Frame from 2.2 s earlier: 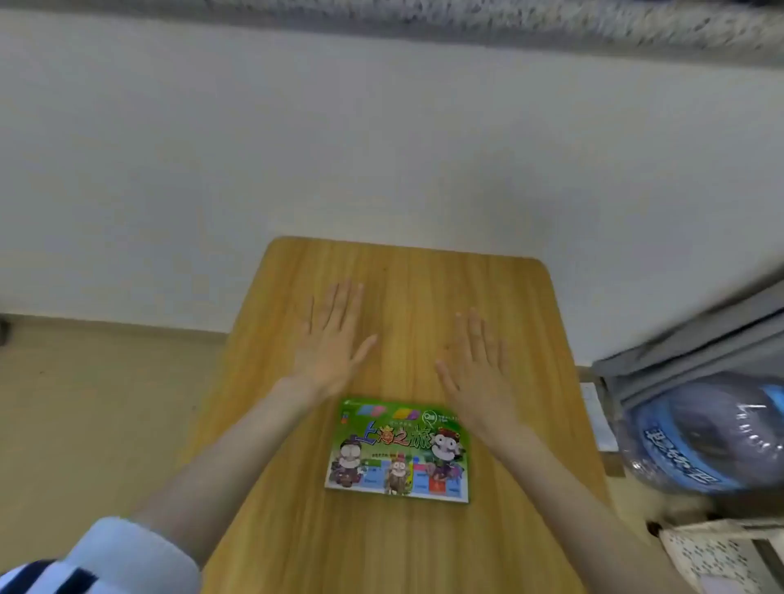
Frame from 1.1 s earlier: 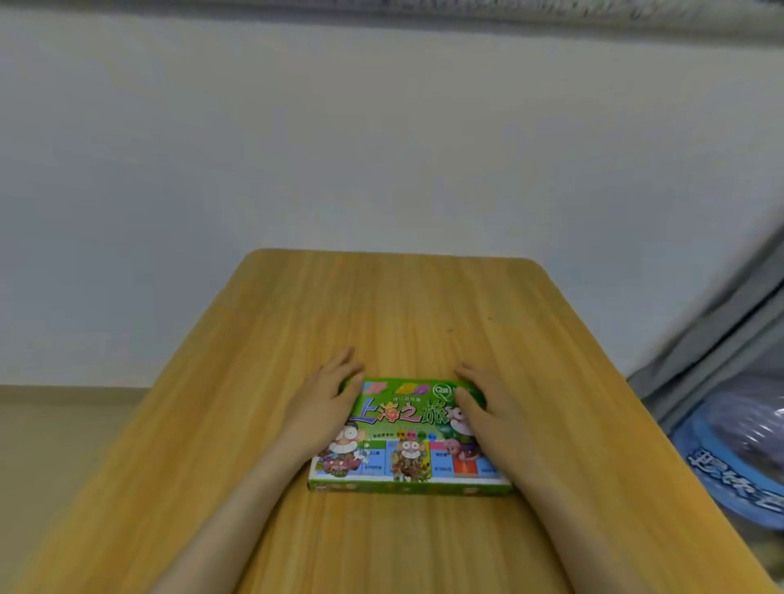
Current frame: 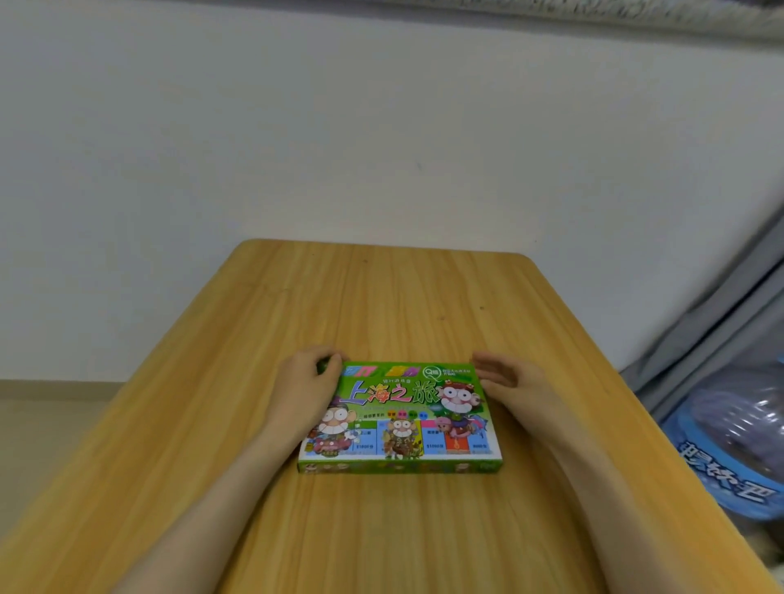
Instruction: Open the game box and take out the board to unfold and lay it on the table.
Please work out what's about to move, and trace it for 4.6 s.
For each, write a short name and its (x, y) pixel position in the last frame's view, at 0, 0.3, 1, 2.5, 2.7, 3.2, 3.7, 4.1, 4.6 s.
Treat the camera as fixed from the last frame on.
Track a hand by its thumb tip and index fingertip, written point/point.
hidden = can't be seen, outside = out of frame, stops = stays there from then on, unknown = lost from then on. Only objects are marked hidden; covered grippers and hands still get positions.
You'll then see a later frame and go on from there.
green game box: (402, 414) (403, 409) (403, 358) (397, 355) (394, 356) (396, 352) (375, 342) (370, 342) (336, 334)
left hand: (336, 353)/(350, 362) (340, 348)/(350, 366) (354, 334)/(349, 323) (336, 322)/(345, 309) (334, 323)/(342, 309) (333, 321)/(345, 311) (315, 313)/(326, 307) (308, 312)/(318, 301) (272, 305)/(285, 301)
right hand: (479, 382)/(470, 356) (470, 380)/(463, 360) (474, 348)/(473, 340) (480, 343)/(472, 338) (476, 345)/(466, 338) (467, 349)/(453, 361) (501, 336)/(482, 344) (477, 346)/(474, 339) (522, 346)/(507, 331)

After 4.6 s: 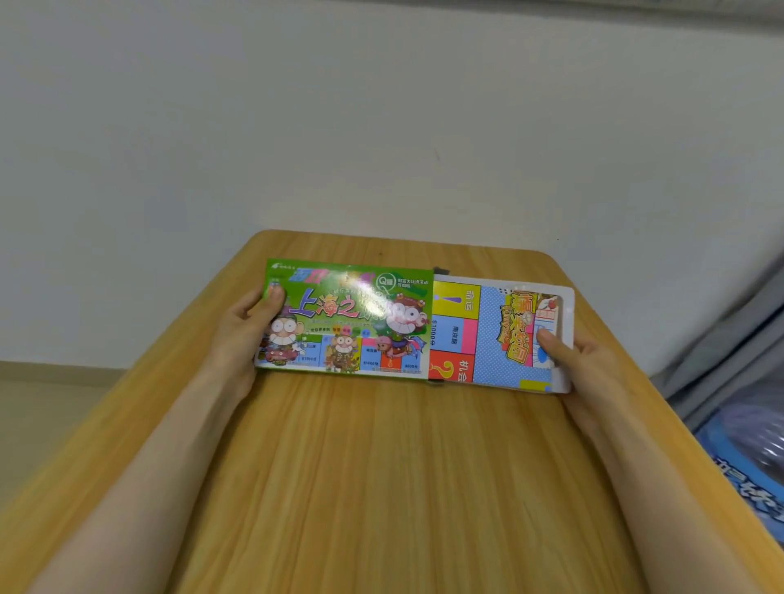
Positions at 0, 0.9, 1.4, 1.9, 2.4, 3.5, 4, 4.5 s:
green game box: (347, 320) (412, 270) stops
white plastic game tray: (502, 336) (434, 398) (432, 388) (411, 337) (409, 329) (356, 308) stops
blue folding game board: (495, 334) (431, 387) (424, 378) (408, 327) (410, 315) (422, 307) (420, 296) (414, 299)
left hand: (283, 288)/(296, 285) (393, 384)/(393, 316) (392, 433)/(404, 348) (365, 357)/(363, 325) (352, 343)/(357, 318) (364, 350)/(370, 312) (372, 342)/(380, 299) (335, 299)/(349, 329)
right hand: (543, 336)/(526, 324) (472, 366)/(480, 332) (456, 383)/(476, 332) (477, 369)/(476, 350) (478, 357)/(468, 330) (454, 362)/(467, 324) (467, 351)/(467, 317) (517, 316)/(481, 321)

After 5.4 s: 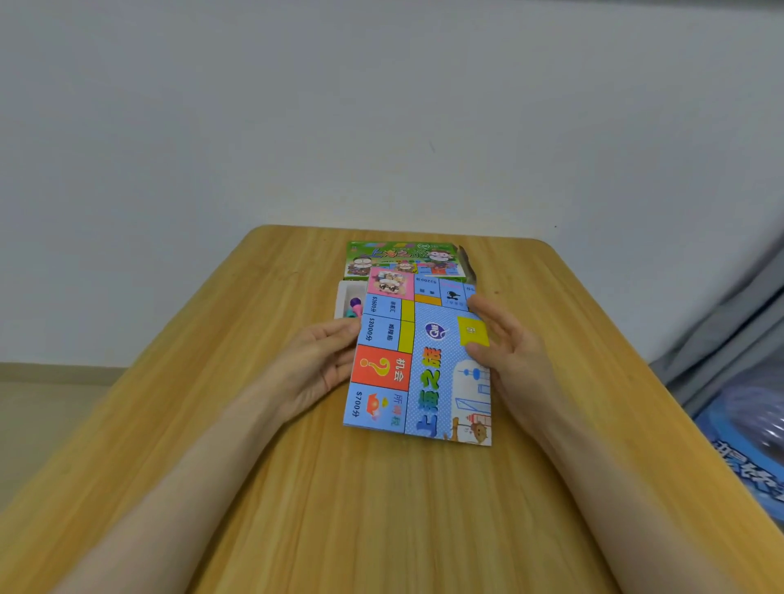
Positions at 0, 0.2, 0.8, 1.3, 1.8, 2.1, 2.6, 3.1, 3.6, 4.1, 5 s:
blue folding game board: (419, 356) (419, 357) (418, 357) (421, 357) (420, 419) (406, 415) (409, 413) (374, 320) (389, 314) (376, 450) (350, 456)
left hand: (360, 330)/(384, 323) (361, 331)/(383, 319) (373, 345)/(380, 321) (405, 374)/(399, 307) (309, 402)/(318, 339) (306, 393)/(303, 363) (305, 372)/(304, 326) (255, 300)/(258, 292) (202, 272)/(195, 263) (374, 430)/(400, 366) (367, 437)/(375, 362)
right hand: (463, 346)/(466, 299) (429, 354)/(441, 304) (396, 396)/(425, 308) (356, 367)/(387, 301) (558, 386)/(522, 338) (498, 424)/(508, 393) (517, 380)/(537, 327) (579, 353)/(501, 354) (576, 212)/(552, 188) (451, 322)/(449, 311) (490, 307)/(498, 289)

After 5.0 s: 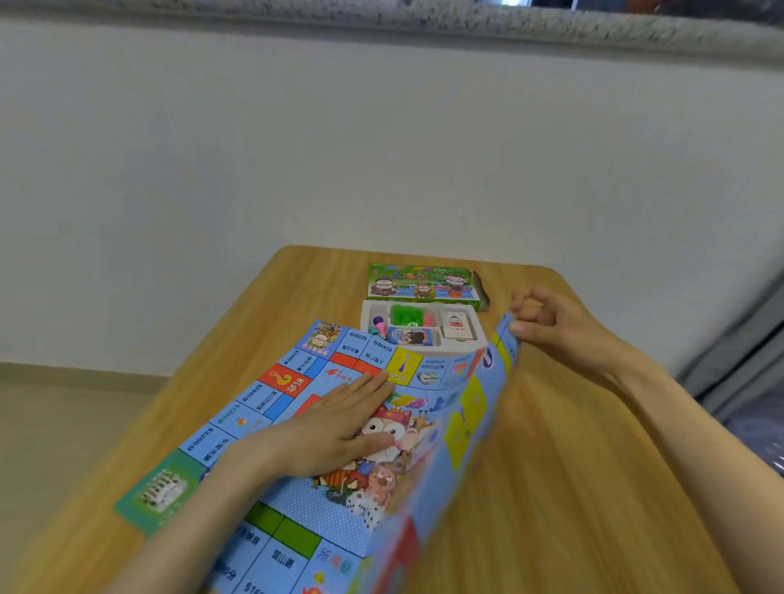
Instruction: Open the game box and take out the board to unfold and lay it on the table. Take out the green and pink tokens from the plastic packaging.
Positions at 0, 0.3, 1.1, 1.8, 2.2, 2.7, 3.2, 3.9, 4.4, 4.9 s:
blue folding game board: (380, 459) (424, 455) (414, 463) (418, 462) (417, 436) stops
clear bag of green and pink tokens: (412, 317) (412, 317) (412, 317) (412, 317) (412, 317) (412, 317) (409, 302) (424, 350) (409, 366) (414, 361)
left hand: (396, 442)/(398, 376) (391, 441)/(391, 374) (430, 413)/(408, 393) (377, 392)/(361, 347) (377, 374)/(356, 329) (370, 357)/(354, 342) (370, 356)/(352, 334) (369, 334)/(356, 298) (416, 374)/(422, 358) (432, 351)/(422, 360)
right hand: (506, 329)/(513, 314) (502, 296)/(504, 286) (413, 435)/(406, 375) (433, 400)/(449, 356) (444, 390)/(475, 349) (452, 318)/(450, 310) (431, 303)/(423, 292) (444, 357)/(432, 335) (439, 352)/(431, 358) (432, 347)/(424, 349)

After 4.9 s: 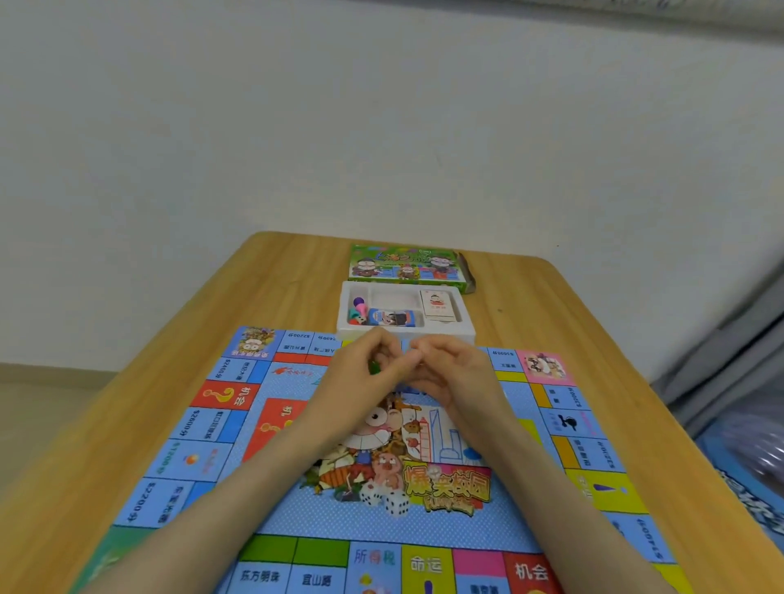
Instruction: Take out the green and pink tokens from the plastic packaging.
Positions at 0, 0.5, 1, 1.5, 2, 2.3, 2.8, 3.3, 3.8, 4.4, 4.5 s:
clear bag of green and pink tokens: (394, 364) (396, 377) (397, 381) (399, 379) (388, 351) (387, 362) (391, 350) (387, 345) (386, 353) (382, 361) (382, 362)
left hand: (416, 351)/(405, 362) (409, 351)/(407, 367) (408, 366)/(410, 375) (395, 364)/(400, 375) (393, 351)/(380, 363) (399, 347)/(398, 353) (412, 368)/(403, 328) (401, 361)/(393, 325) (396, 350)/(383, 329) stops
right hand: (417, 347)/(407, 349) (406, 353)/(405, 354) (406, 353)/(413, 350) (410, 357)/(418, 347) (412, 357)/(391, 357) (405, 348)/(389, 357) (417, 346)/(397, 337) (412, 352)/(405, 336) (409, 352)/(407, 340) (389, 368)/(385, 351) (389, 366)/(382, 350)

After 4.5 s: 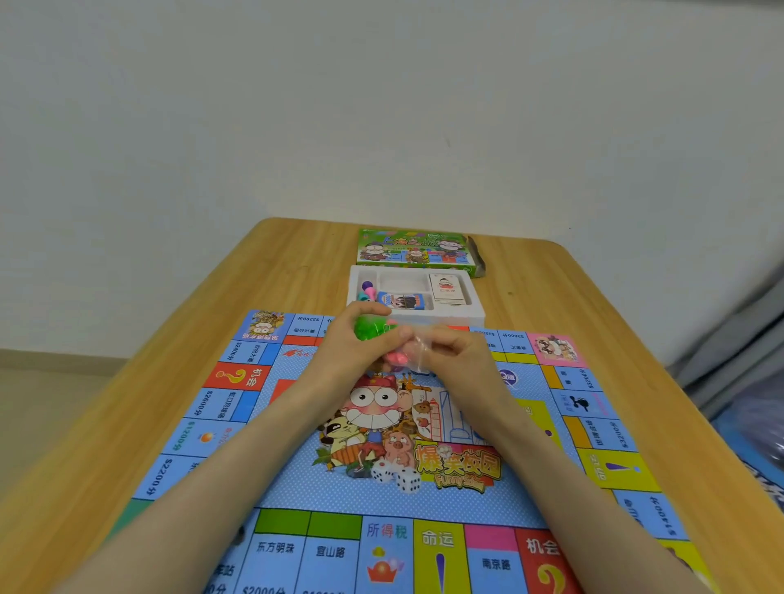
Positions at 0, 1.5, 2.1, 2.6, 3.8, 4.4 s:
left hand: (411, 334)/(395, 312) (404, 324)/(385, 307) (399, 338)/(381, 304) (404, 333)/(386, 316) (395, 328)/(384, 321) (394, 329)/(392, 323)
right hand: (399, 347)/(392, 331) (432, 329)/(395, 336) (414, 336)/(389, 333) (414, 337)/(397, 327) (419, 332)/(401, 329) (414, 328)/(395, 326)

